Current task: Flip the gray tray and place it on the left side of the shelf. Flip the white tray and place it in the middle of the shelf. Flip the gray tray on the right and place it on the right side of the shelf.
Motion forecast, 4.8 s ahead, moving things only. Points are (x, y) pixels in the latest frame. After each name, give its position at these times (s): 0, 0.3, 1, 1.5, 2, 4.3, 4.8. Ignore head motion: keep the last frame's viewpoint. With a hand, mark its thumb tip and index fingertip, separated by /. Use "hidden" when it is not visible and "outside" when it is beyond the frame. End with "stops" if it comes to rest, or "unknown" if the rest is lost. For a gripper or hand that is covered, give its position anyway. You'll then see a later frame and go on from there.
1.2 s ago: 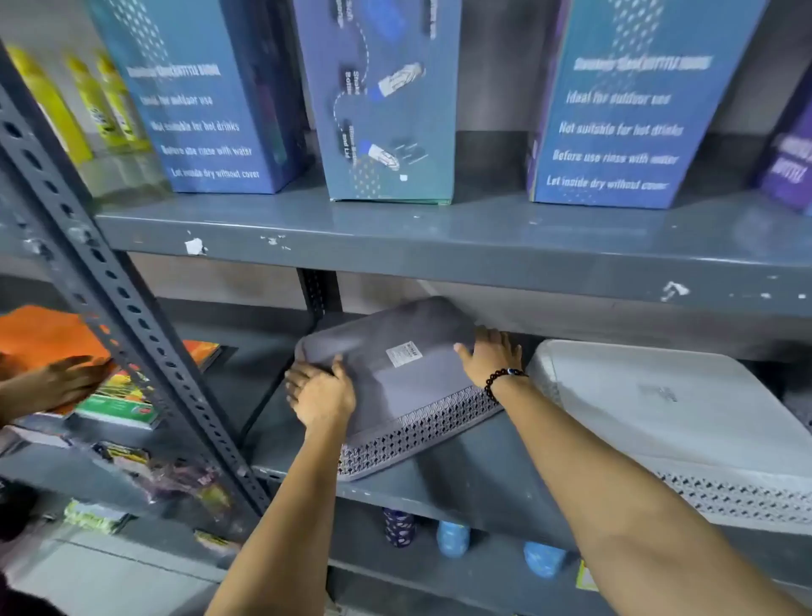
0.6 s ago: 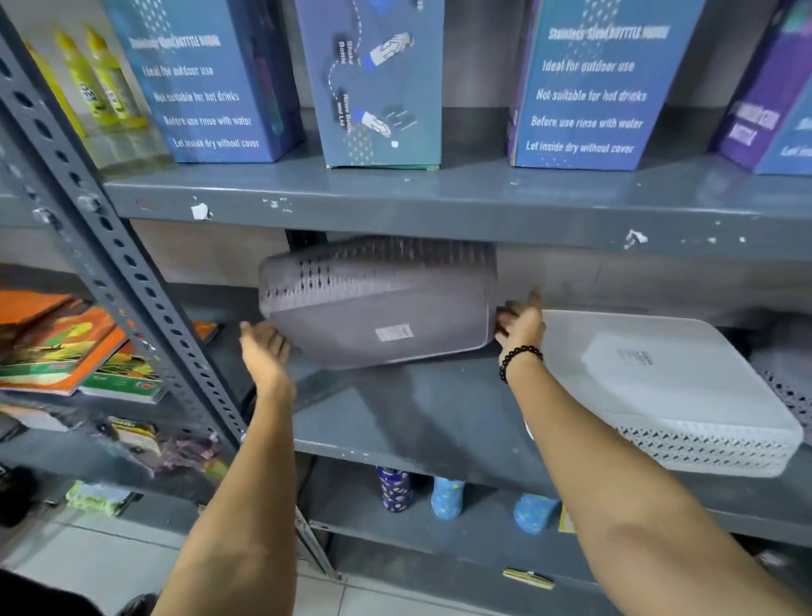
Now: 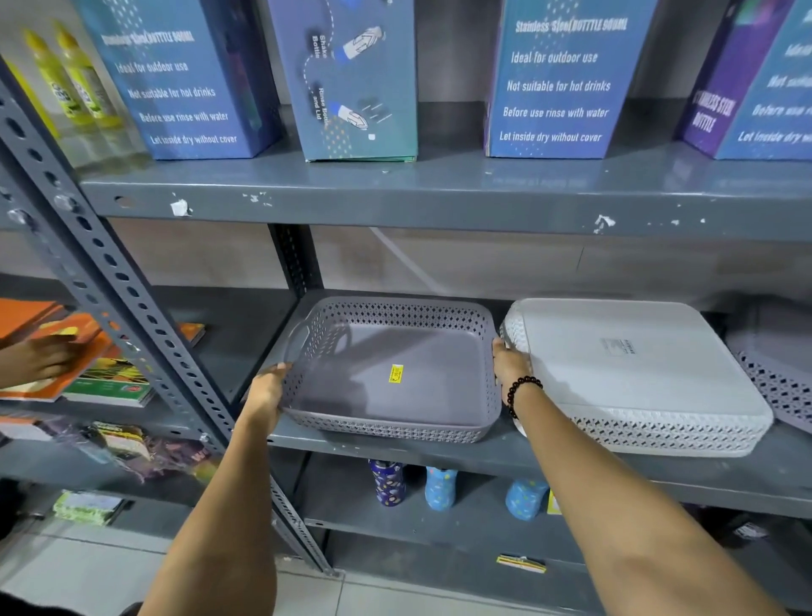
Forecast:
gray perforated plastic tray: (391, 368) (393, 367) (337, 358) stops
white perforated plastic tray: (631, 371) (631, 371) (620, 373) (640, 311) (636, 374) (666, 390) (666, 390)
gray perforated plastic tray: (779, 358) (779, 358) (779, 358) (779, 358) (779, 358) outside outside
left hand: (280, 369)/(297, 370) (279, 339)/(284, 345) (541, 319)/(514, 333) (496, 285)/(512, 296) (504, 362)/(512, 369) (763, 337)/(739, 344) (759, 372)/(752, 366)
right hand: (494, 337)/(489, 359) (493, 319)/(486, 331) (707, 345)/(713, 364) (804, 300)/(752, 320) (742, 384)/(721, 379) unknown

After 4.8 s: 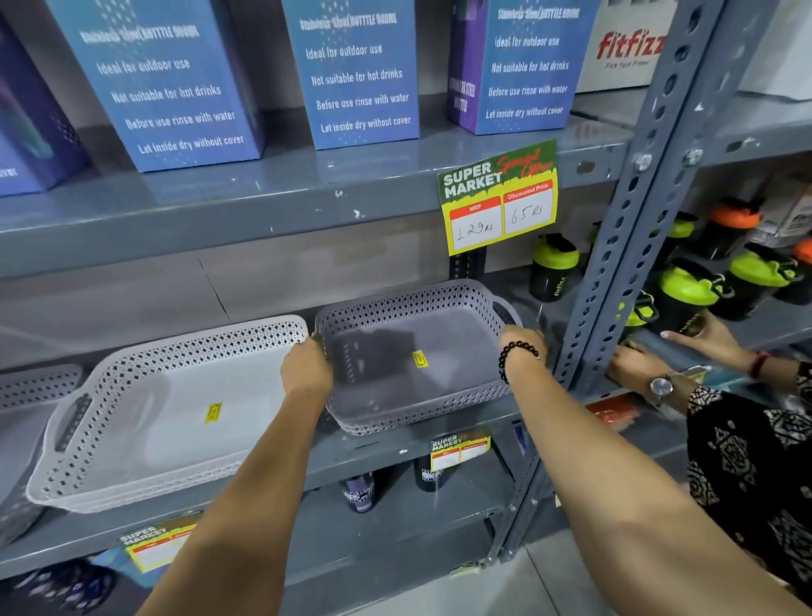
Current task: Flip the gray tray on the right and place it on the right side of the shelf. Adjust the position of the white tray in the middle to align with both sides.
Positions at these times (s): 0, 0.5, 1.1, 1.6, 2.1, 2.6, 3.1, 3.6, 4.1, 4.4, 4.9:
left hand: (312, 357)/(319, 351) (230, 350)/(215, 343) (56, 410)/(61, 392) (52, 413)/(70, 380) (49, 422)/(66, 389) (45, 431)/(60, 396) (46, 432)/(63, 397) (46, 431)/(64, 397) (41, 435)/(59, 398) (42, 433)/(60, 397) (46, 429)/(63, 397)

